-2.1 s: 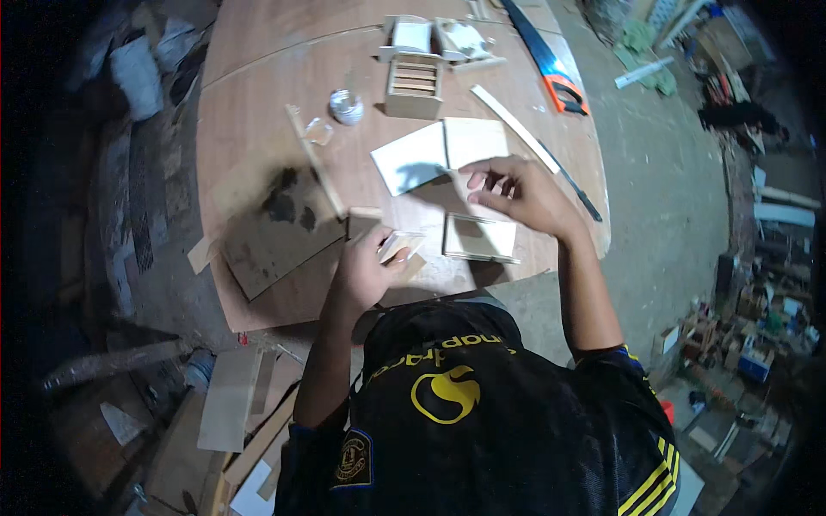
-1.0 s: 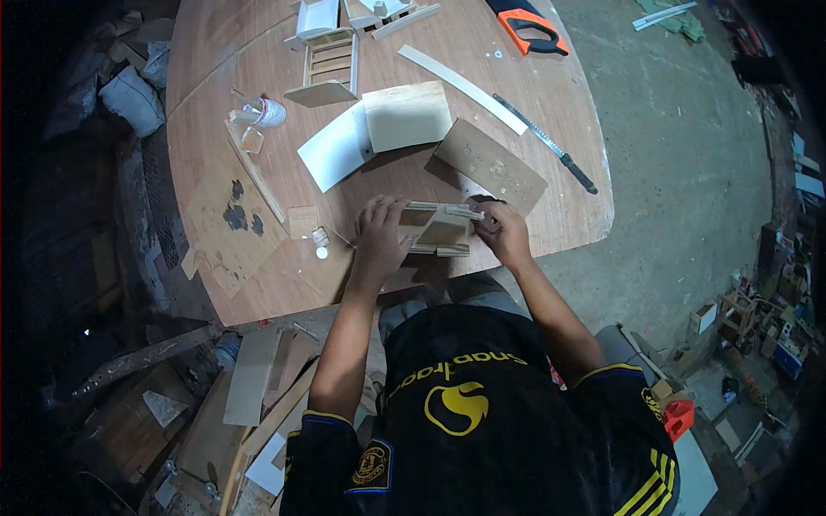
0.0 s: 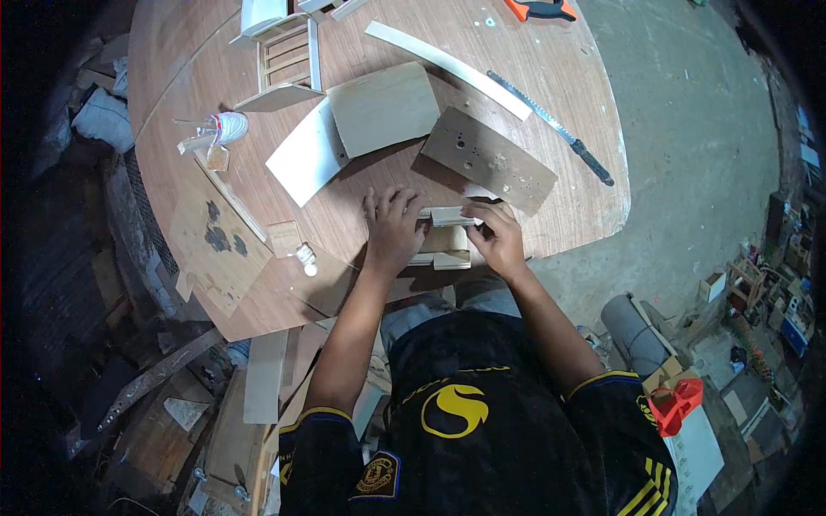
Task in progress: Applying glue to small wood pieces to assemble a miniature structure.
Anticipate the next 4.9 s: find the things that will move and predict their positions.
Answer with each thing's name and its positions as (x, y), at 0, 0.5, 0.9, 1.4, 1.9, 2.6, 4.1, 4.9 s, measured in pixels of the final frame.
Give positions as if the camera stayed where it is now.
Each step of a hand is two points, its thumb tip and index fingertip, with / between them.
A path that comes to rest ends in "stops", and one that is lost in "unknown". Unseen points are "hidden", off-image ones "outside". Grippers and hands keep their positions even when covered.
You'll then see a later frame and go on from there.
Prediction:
right hand: (471, 227)/(470, 214) (470, 226)/(469, 212) (472, 226)/(482, 202) (474, 225)/(478, 211) (474, 222)/(476, 209) stops

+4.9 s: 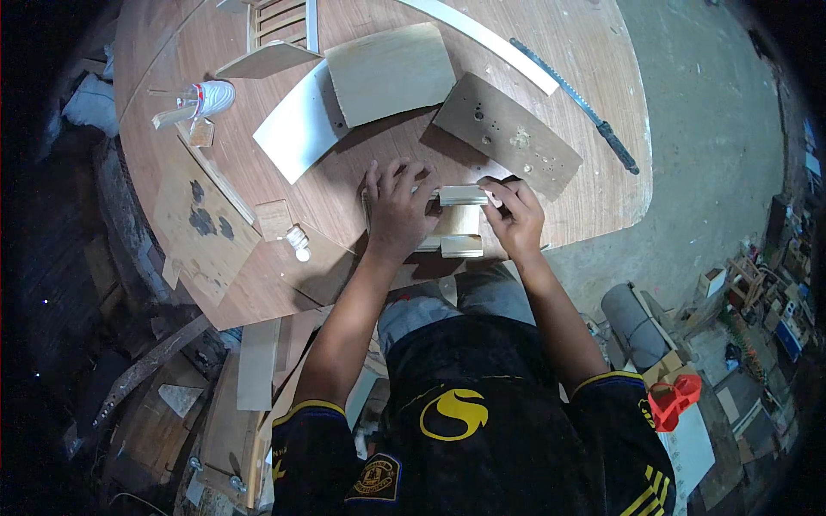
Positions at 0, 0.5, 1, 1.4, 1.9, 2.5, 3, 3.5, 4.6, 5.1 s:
left hand: (435, 209)/(435, 184) (409, 217)/(399, 177) (365, 264)/(350, 246) (378, 267)/(365, 250) (374, 287)/(364, 273) (333, 327)/(333, 318) (327, 335)/(330, 329) (329, 344)/(335, 338) (314, 346)/(327, 344) (306, 355)/(319, 354)
right hand: (487, 201)/(488, 185) (495, 202)/(500, 180) (548, 211)/(544, 199) (539, 217)/(534, 205) (560, 231)/(558, 220) (485, 311)/(481, 300) (429, 361)/(426, 350) (429, 364)/(424, 353) (424, 357)/(419, 347) (424, 357)/(419, 346)

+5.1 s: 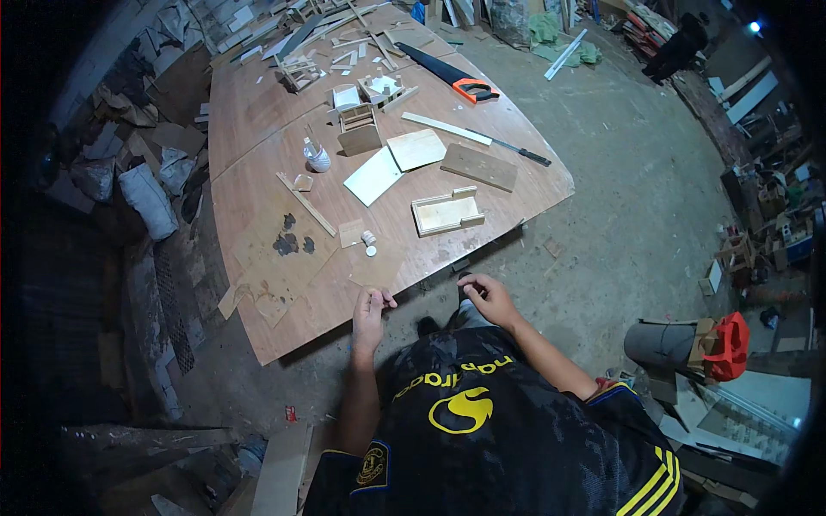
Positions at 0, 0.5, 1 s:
left hand: (375, 290)/(384, 298) (371, 298)/(382, 308) (367, 305)/(373, 305)

